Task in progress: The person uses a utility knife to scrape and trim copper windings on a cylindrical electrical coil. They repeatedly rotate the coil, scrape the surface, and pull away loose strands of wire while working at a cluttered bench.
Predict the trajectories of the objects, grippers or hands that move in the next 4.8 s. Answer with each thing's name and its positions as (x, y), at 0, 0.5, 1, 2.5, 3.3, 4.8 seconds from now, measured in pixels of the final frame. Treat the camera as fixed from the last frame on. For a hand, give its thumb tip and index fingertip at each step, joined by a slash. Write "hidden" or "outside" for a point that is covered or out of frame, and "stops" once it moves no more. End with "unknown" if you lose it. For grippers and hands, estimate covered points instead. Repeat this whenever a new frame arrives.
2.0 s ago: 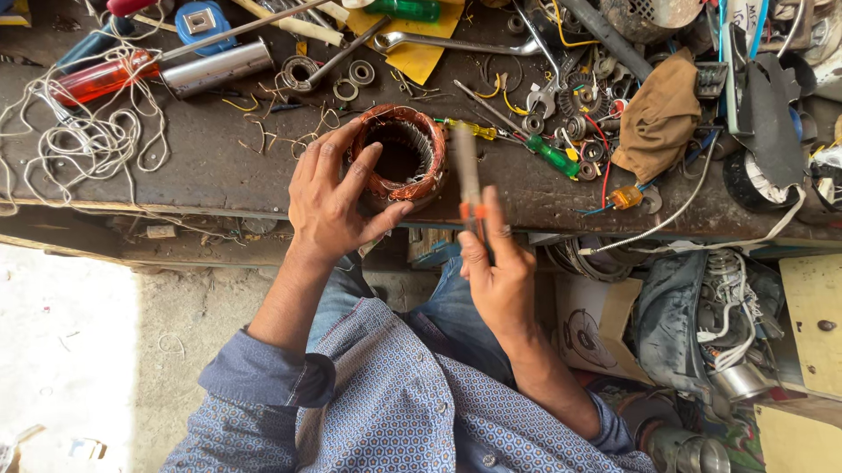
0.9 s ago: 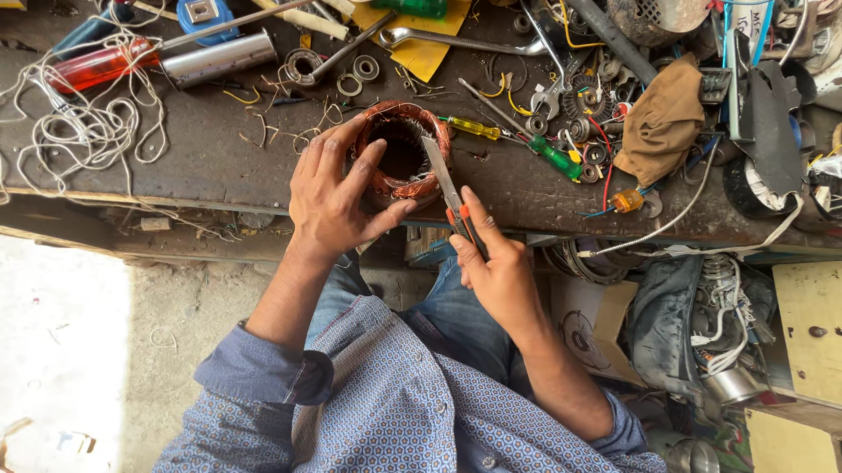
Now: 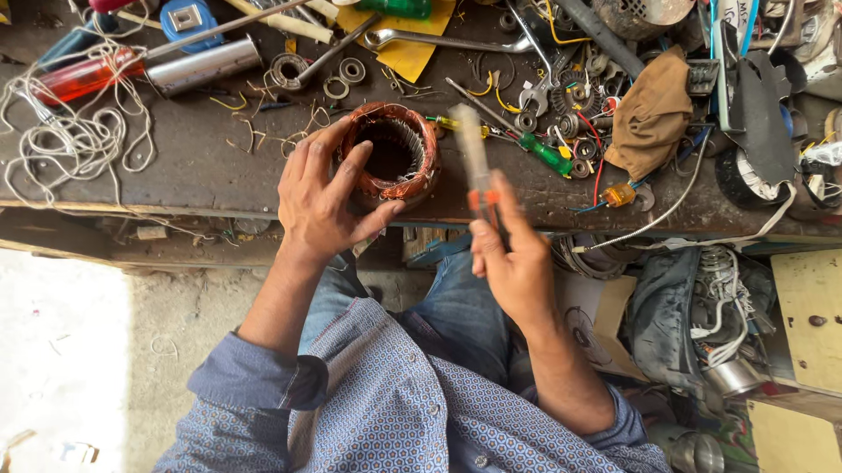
orange and black utility knife: (482, 194) (464, 238) (468, 271) (449, 228) (444, 206) (530, 139)
left hand: (399, 199)/(366, 143) (391, 173)/(388, 154) (410, 164)/(408, 150) (415, 183)/(413, 172) (429, 213)/(360, 74) (416, 156)/(406, 160)
right hand: (469, 231)/(487, 177) (458, 262)/(466, 223) (460, 292)/(470, 256) (447, 263)/(454, 214) (443, 238)/(449, 183) (518, 157)/(551, 111)

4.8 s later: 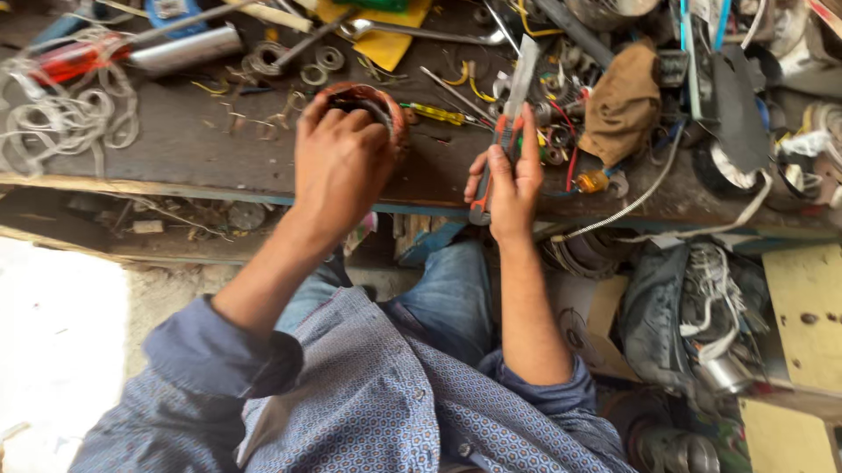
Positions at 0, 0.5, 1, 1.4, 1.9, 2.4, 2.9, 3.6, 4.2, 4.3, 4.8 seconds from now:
left hand: (393, 142)/(383, 146) (395, 129)/(381, 133) (392, 131)/(382, 128) (379, 130)/(373, 129) (387, 141)/(378, 140) (391, 148)/(377, 136) (385, 142)/(376, 132) (396, 149)/(379, 145) (390, 145)/(374, 139) (382, 149)/(369, 140) (381, 150)/(374, 142)
right hand: (495, 146)/(527, 102) (496, 151)/(530, 109) (502, 153)/(535, 111) (496, 157)/(531, 114) (493, 156)/(529, 118) (491, 158)/(528, 120) (488, 159)/(524, 123) (490, 165)/(529, 123) stops

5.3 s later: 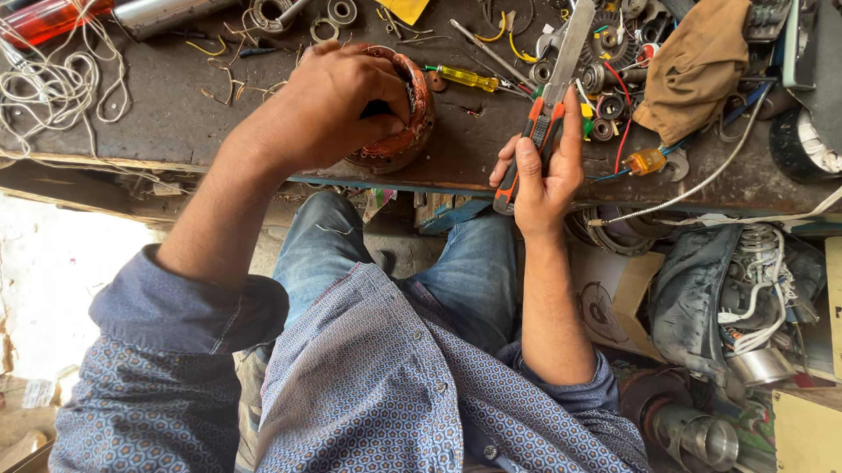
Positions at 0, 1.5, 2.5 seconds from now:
copper-wound stator coil: (382, 105) (383, 93) (369, 70)
orange and black utility knife: (545, 113) (485, 171) (472, 137)
left hand: (393, 128)/(393, 120) (395, 148)/(350, 108) (373, 112)/(326, 18)
right hand: (524, 139)/(572, 89) (496, 184)/(488, 153) (480, 145)/(467, 114)

